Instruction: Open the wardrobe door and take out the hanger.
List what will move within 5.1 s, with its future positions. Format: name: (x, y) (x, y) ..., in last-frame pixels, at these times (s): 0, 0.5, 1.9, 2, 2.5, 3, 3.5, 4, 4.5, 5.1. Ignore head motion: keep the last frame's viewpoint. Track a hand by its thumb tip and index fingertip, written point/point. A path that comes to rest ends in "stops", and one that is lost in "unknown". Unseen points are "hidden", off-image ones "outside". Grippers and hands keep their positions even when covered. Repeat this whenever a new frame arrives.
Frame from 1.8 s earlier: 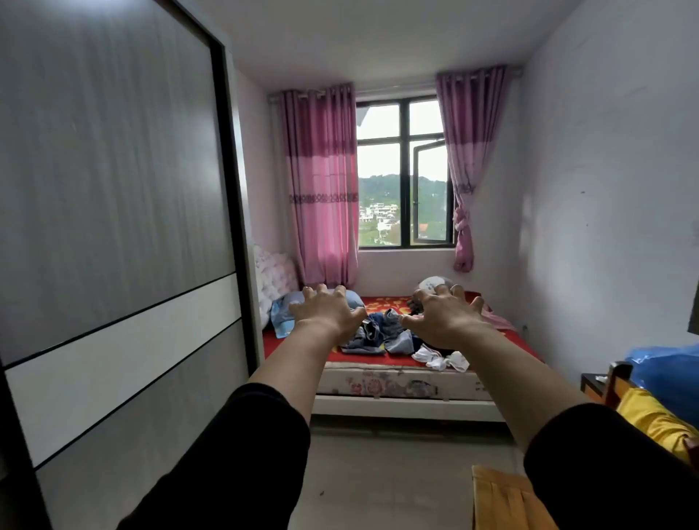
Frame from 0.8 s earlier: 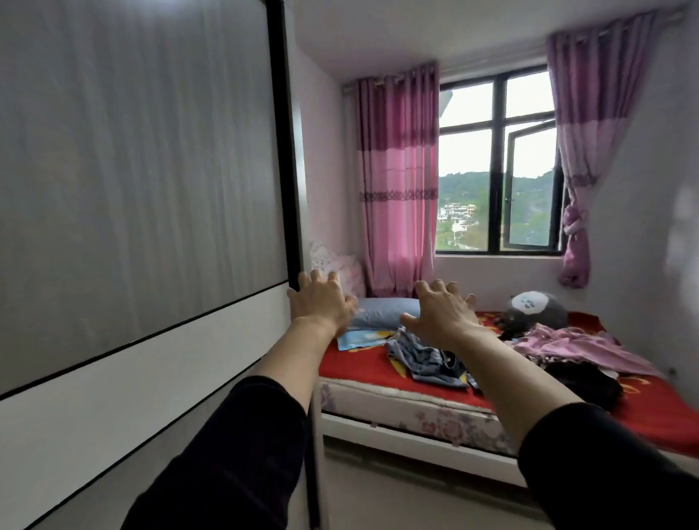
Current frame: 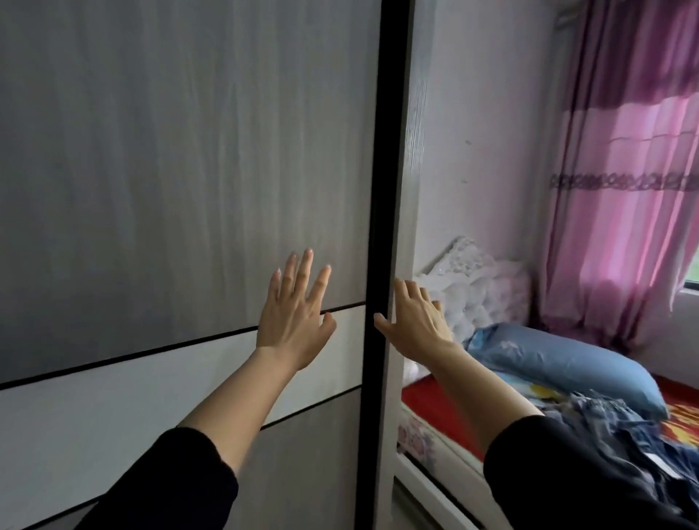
grey sliding wardrobe door with white stripe: (197, 262) (216, 271) outside outside outside outside outside hidden hidden hidden
left hand: (330, 306)/(324, 256) (319, 311)/(316, 274) (73, 367)/(44, 323) (26, 375)/outside outside outside (25, 330)/outside (230, 216)/(223, 180) (247, 190)/(244, 162) (249, 191)/(245, 162)
right hand: (376, 310)/(394, 276) (336, 295)/(367, 256) (153, 336)/(174, 278) (110, 338)/(140, 292) outside outside (122, 291)/(126, 284) (259, 228)/(264, 224) (309, 206)/(308, 205) (287, 186)/(290, 191)

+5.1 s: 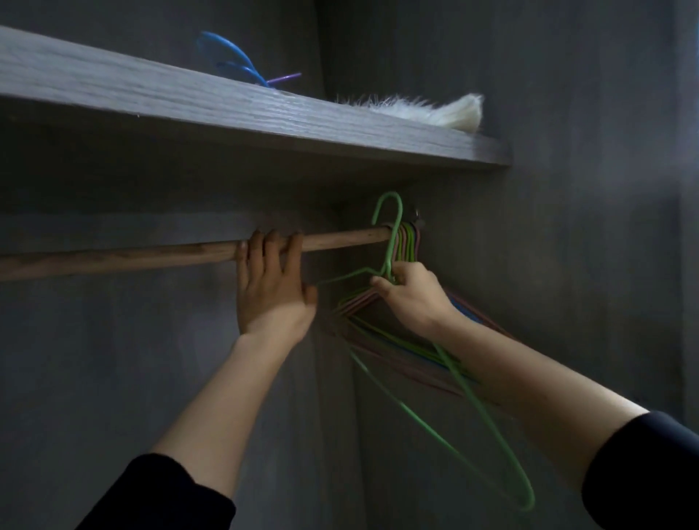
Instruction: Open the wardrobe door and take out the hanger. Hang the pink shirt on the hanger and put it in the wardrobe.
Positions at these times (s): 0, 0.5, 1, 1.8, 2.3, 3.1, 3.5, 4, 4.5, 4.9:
green clothes hanger: (421, 366) outside hidden hidden hidden hidden outside hidden hidden hidden
left hand: (306, 289)/(294, 239) (503, 460)/(477, 395) unknown
right hand: (376, 272)/(377, 278) (624, 516)/outside unknown

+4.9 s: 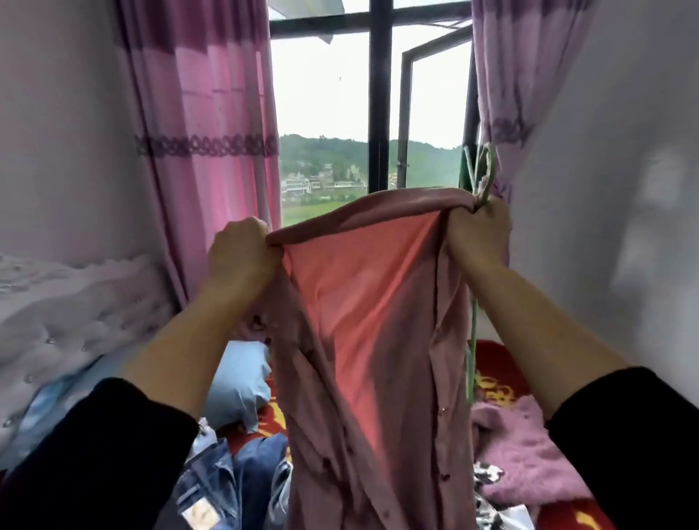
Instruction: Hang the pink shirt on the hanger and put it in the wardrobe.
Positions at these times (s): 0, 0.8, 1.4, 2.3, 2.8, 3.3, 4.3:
green clothes hanger: (474, 268) (472, 427) (441, 478) (409, 526) (380, 489) (398, 448) (336, 380)
pink button-up shirt: (371, 366) (374, 525) outside outside outside outside (351, 488)
left hand: (273, 241)/(266, 249) (335, 366)/(329, 376) (352, 365)/(333, 389) (357, 431)/(363, 444) (331, 420)/(327, 424) (340, 407)/(336, 412) (276, 349)/(291, 348)
right hand: (467, 209)/(457, 212) (454, 373)/(448, 370) (425, 428)/(419, 425) (366, 468)/(379, 462) (395, 442)/(397, 452) (473, 425)/(465, 416) (391, 361)/(386, 349)

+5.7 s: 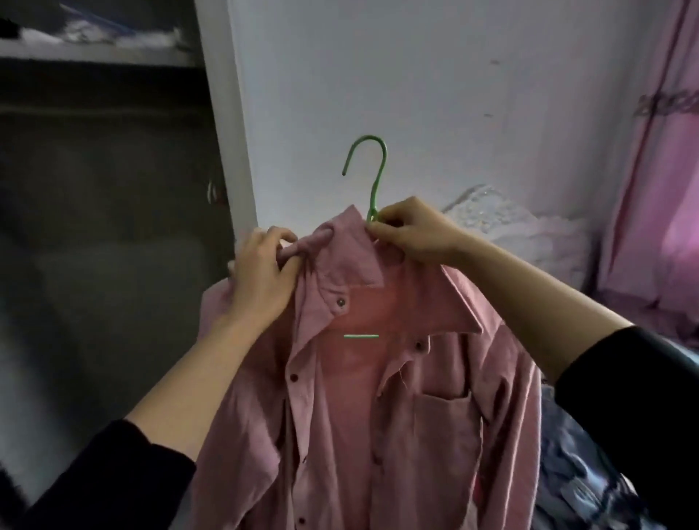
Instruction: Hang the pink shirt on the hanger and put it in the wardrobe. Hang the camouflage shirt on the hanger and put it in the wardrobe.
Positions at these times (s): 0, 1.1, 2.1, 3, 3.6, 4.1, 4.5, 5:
green clothes hanger: (366, 284) (119, 226) outside outside outside hidden hidden hidden
pink button-up shirt: (371, 388) (161, 286) (10, 196) outside outside outside hidden hidden
pale pink clothes hanger: hidden (225, 173) (225, 173) (225, 173) (225, 173) (225, 174) (218, 169) (189, 196)
left hand: (297, 252)/(292, 241) (96, 236)/(90, 222) outside outside (77, 116)/(88, 103) (138, 117)/(139, 111) (137, 116)/(138, 108) (135, 146)/(138, 127)
right hand: (364, 224)/(384, 245) (111, 197)/(114, 206) outside outside (122, 141)/(120, 137) (207, 144)/(211, 138) (198, 140)/(202, 141) (162, 148)/(166, 158)

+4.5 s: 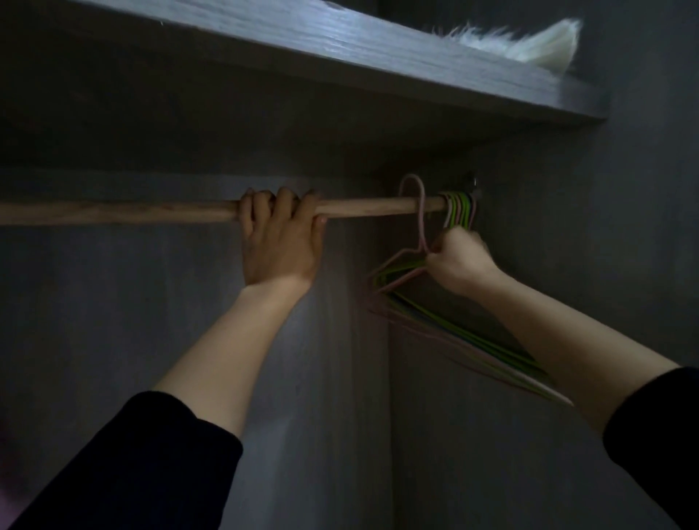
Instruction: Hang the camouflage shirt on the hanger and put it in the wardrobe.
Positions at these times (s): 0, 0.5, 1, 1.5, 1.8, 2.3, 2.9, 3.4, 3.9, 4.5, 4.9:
pale pink clothes hanger: (442, 306) (437, 384) outside hidden hidden hidden hidden hidden hidden hidden hidden
left hand: (316, 217)/(308, 201) (328, 281)/(324, 239) outside/(557, 487) unknown
right hand: (423, 256)/(426, 258) (395, 284)/(393, 303) outside unknown

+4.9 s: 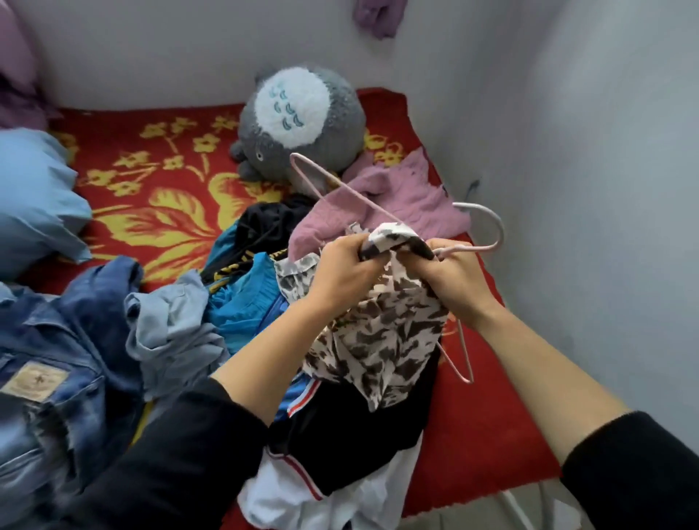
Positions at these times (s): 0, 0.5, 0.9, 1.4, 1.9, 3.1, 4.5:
pale pink clothes hanger: (415, 257) (455, 159) outside (438, 224) (359, 250) (281, 260) (210, 213)
camouflage shirt: (371, 317) (338, 180) (260, 214) (248, 300) (255, 306) (257, 294) (252, 297)
left hand: (386, 252)/(380, 263) outside outside (159, 56)/(162, 97) (248, 76)/(234, 123) (133, 170)/(151, 202) (110, 185)/(122, 168)
right hand: (398, 254)/(417, 272) (428, 60)/(450, 124) outside (442, 154)/(435, 192) (342, 194)/(344, 232) (293, 247)/(305, 248) (392, 192)/(391, 182)

